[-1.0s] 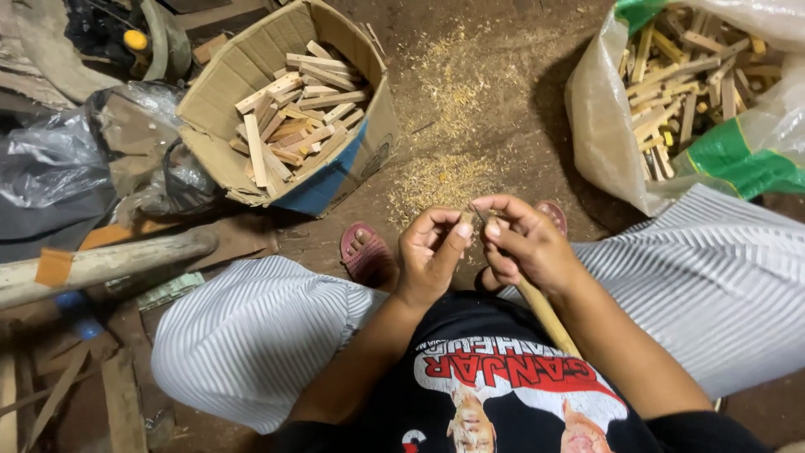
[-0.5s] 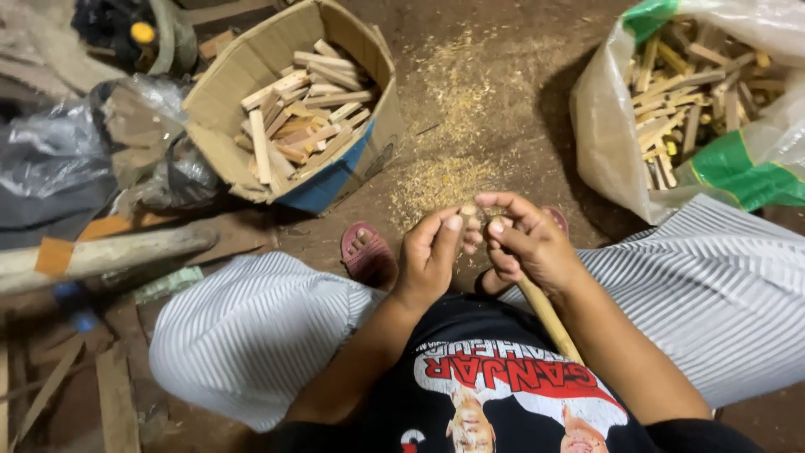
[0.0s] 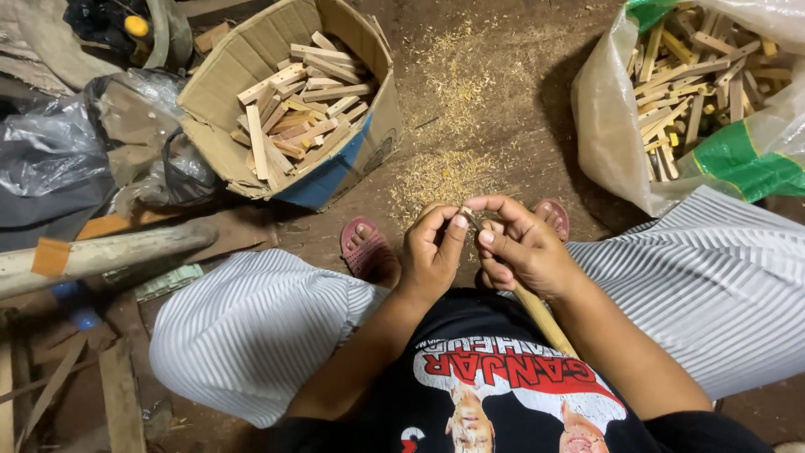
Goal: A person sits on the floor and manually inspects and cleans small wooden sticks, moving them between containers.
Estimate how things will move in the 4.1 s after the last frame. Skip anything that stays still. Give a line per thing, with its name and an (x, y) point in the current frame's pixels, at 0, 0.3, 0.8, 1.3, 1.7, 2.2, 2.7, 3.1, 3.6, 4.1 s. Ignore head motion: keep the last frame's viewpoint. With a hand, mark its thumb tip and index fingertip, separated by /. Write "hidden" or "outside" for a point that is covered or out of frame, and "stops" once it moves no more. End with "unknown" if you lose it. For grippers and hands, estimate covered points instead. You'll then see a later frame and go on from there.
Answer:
carving knife with long wooden handle: (531, 301) (539, 292) (541, 293) (722, 268) (763, 265) (625, 302) (561, 281) (528, 298) (513, 321) (531, 310)
small wooden stick: (463, 219) (472, 231) (462, 223) (646, 159) (708, 114) hidden hidden hidden hidden hidden
small wooden stick: hidden hidden hidden hidden hidden hidden (465, 234) (450, 239) (440, 245) (451, 270)
left hand: (459, 214)/(468, 217) (467, 229)/(480, 234) (447, 213)/(474, 226) (647, 173)/(661, 147) (400, 56)/(394, 32) (331, 111)/(332, 107) (467, 249)/(463, 232) (451, 248)/(451, 223) (438, 238)/(440, 229) (457, 250)/(459, 253)
right hand: (480, 239)/(468, 206) (495, 219)/(480, 196) (499, 224)/(487, 197) (702, 131)/(722, 92) (801, 132)/outside (551, 222)/(535, 175) (515, 213)/(512, 170) (483, 222)/(470, 201) (455, 256)/(444, 220) (482, 239)/(470, 217)

